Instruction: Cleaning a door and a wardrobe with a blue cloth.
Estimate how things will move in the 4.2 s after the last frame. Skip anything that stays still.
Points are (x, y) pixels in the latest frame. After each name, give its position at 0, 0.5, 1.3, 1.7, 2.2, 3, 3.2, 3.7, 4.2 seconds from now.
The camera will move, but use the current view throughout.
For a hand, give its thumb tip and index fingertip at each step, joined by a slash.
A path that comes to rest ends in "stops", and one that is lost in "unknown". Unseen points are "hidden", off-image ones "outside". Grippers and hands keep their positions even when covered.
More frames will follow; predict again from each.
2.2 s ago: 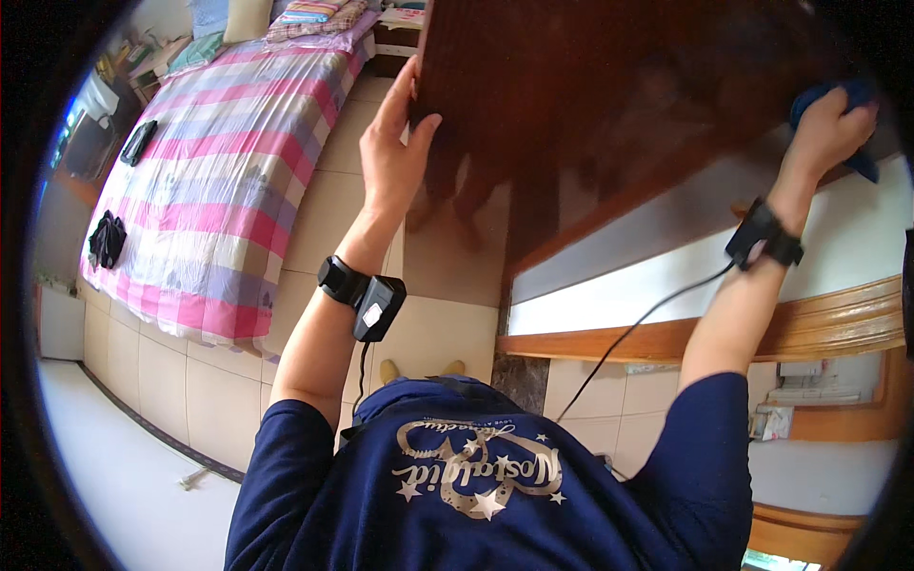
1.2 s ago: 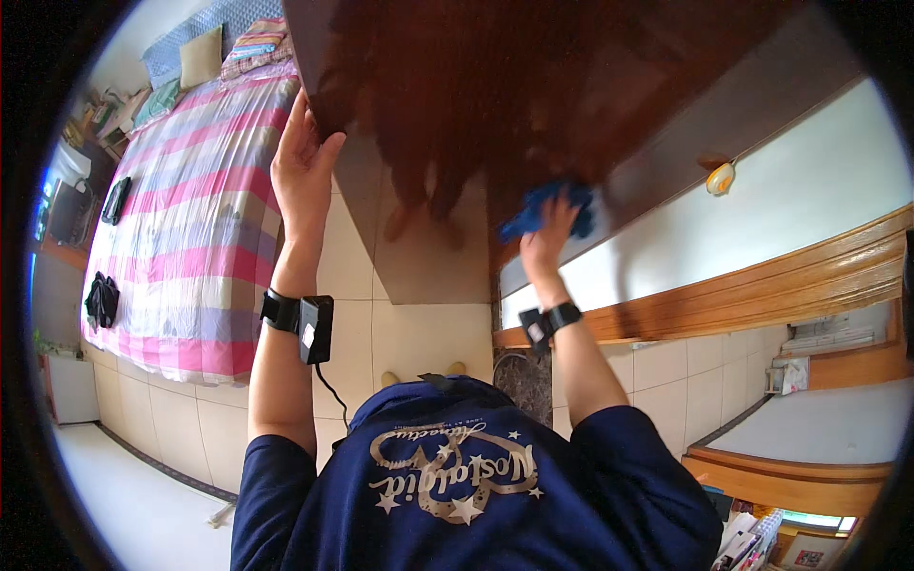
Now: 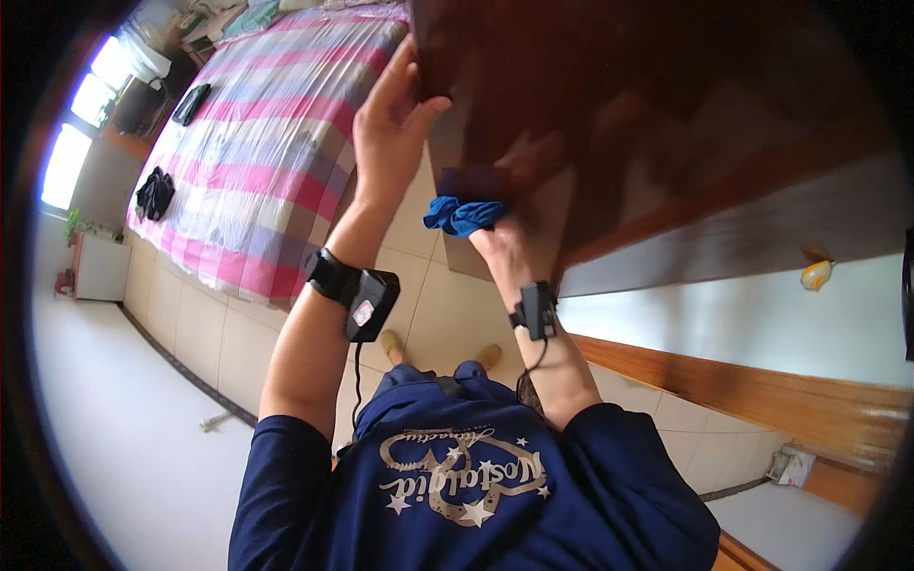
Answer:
blue cloth: (464, 216) (732, 105) (450, 233) (433, 208) hidden hidden hidden hidden hidden
left hand: (447, 99)/(407, 41) (364, 108)/(384, 90) (413, 65)/(428, 65) (496, 38)/(513, 32) (546, 41)/(554, 57) (530, 71)/(546, 71) (533, 72)/(546, 72) (533, 70)/(543, 72) (531, 58)/(540, 62)
right hand: (492, 183)/(483, 171) (705, 91)/(740, 79) (460, 227)/(456, 222) (436, 203)/(442, 197) unknown

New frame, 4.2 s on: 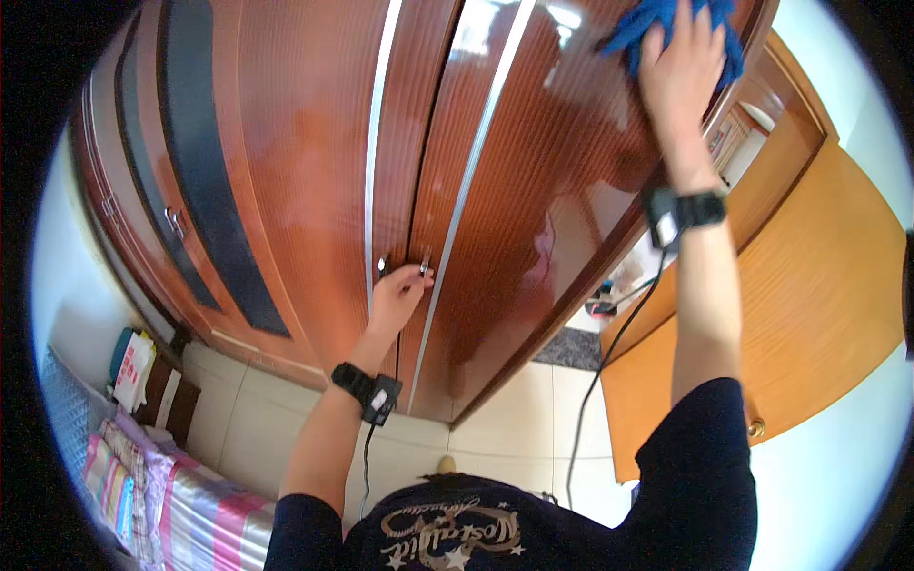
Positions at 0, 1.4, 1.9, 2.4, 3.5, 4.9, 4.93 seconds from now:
blue cloth: (674, 36) (459, 319) (414, 337) (412, 376) (329, 251) outside outside
left hand: (418, 282)/(423, 275) (370, 309)/(377, 289) (354, 332)/(359, 320) (352, 399)/(354, 390) (329, 335)/(336, 326) (309, 253)/(321, 251) (311, 253)/(323, 251)
right hand: (650, 34)/(674, 2) (464, 336)/(457, 338) (431, 355)/(414, 346) (421, 387)/(420, 387) (350, 232)/(325, 220) outside outside

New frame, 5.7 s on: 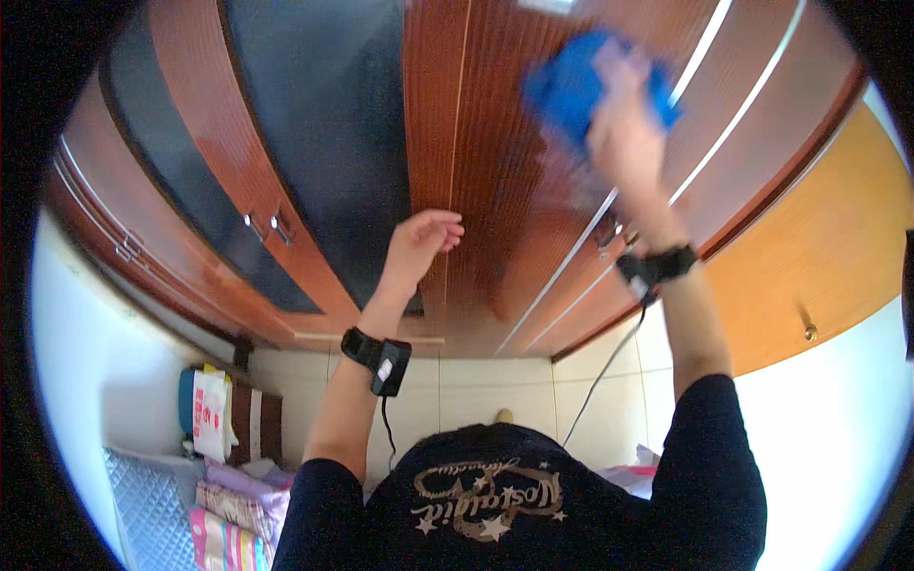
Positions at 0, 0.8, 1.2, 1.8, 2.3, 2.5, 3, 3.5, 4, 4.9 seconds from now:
blue cloth: (597, 91) (538, 158) (527, 283) (497, 297) (440, 273) (331, 136) (434, 258) (543, 225) (412, 285) (378, 373)
mirrored wardrobe door with dark glass panel: (179, 186) (179, 186) (179, 186) (179, 186) (179, 186) (179, 186) (179, 186) (179, 186) (179, 186) (153, 161)
mirrored wardrobe door with dark glass panel: (336, 150) (336, 150) (336, 150) (336, 150) (336, 150) (336, 150) (336, 150) (336, 150) (336, 150) (393, 148)
left hand: (446, 227)/(458, 218) (381, 243)/(394, 234) (440, 253)/(451, 246) (409, 268)/(417, 260) (325, 263)/(315, 242) (307, 247)/(290, 225) (326, 235)/(316, 213) (309, 230)/(299, 209) (287, 247)/(273, 228) (268, 254)/(278, 256)
right hand: (597, 114)/(595, 76) (544, 168)/(522, 161) (525, 297)/(513, 293) (498, 310)/(481, 307) (438, 286)/(426, 283) (334, 147)/(310, 137) (427, 277)/(418, 281) (539, 235)/(535, 220) (419, 270)/(410, 250) (389, 357)/(391, 335)

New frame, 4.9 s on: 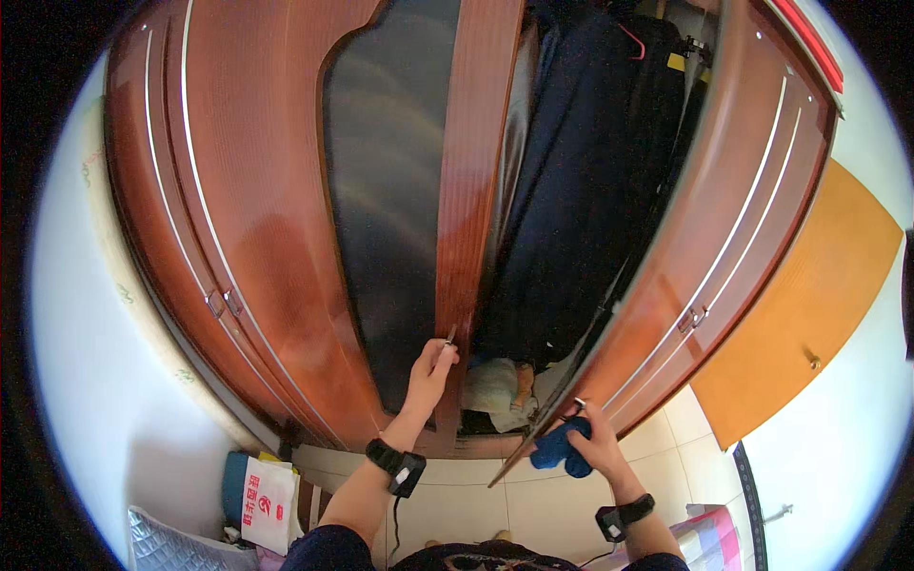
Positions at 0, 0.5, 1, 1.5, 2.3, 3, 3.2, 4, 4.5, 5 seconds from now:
blue cloth: (561, 447) (636, 457) (649, 451) (646, 458) (590, 499) (564, 478) (572, 470) (606, 462) (622, 458) (768, 227)
mirrored wardrobe door with dark glass panel: (388, 214) (332, 267) (272, 330) (274, 345) (298, 354) stops
mirrored wardrobe door with dark glass panel: (636, 271) (708, 251) (653, 327) (657, 345) (675, 343) stops
left hand: (449, 347)/(452, 350) (332, 400)/(358, 418) (254, 399)/(254, 390) (254, 404)/(256, 402) (416, 486)/(419, 483) (570, 480)/(571, 475) (586, 455)/(587, 450) (625, 421)/(633, 423) (591, 424)/(597, 431) (584, 424)/(592, 431)
right hand: (572, 432)/(574, 413) (648, 440)/(648, 426) (660, 426)/(658, 415) (662, 429)/(660, 424) (616, 480)/(608, 476) (582, 492)/(584, 467) (569, 512)/(569, 494) unknown

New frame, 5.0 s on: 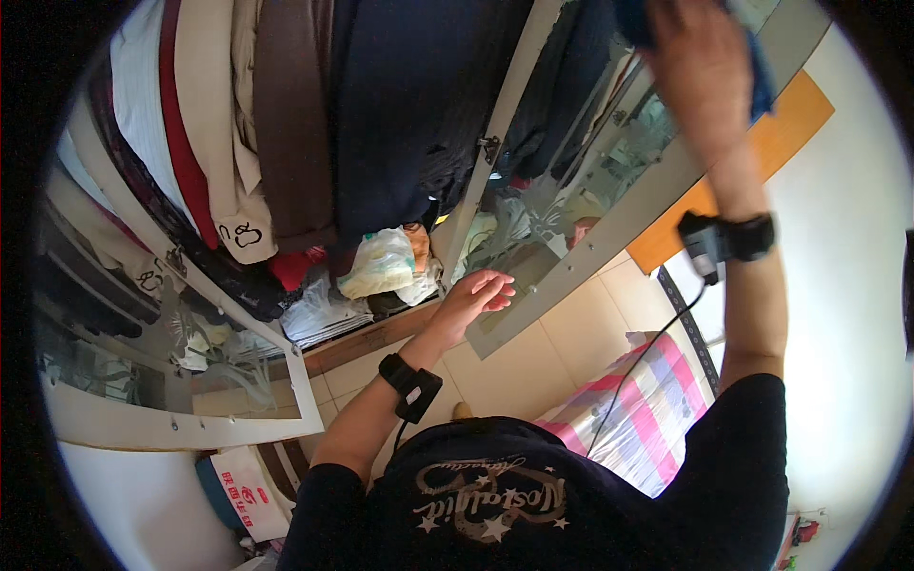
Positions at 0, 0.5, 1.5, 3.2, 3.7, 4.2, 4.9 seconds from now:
blue cloth: (700, 43) (542, 287) (151, 331) hidden (164, 269) (240, 331) (262, 372)
mirrored wardrobe door with dark glass panel: (157, 357) (157, 357) (54, 253) hidden hidden (107, 306) (142, 365)
left hand: (499, 277)/(509, 283) (404, 304)/(414, 299) (134, 409)/(122, 419) (134, 413)/(135, 421) (135, 414)/(131, 421) (133, 408)/(125, 418) (135, 443)/(127, 453)
right hand: (666, 44)/(657, 0) (497, 307)/(490, 301) (171, 349)/(159, 356) unknown

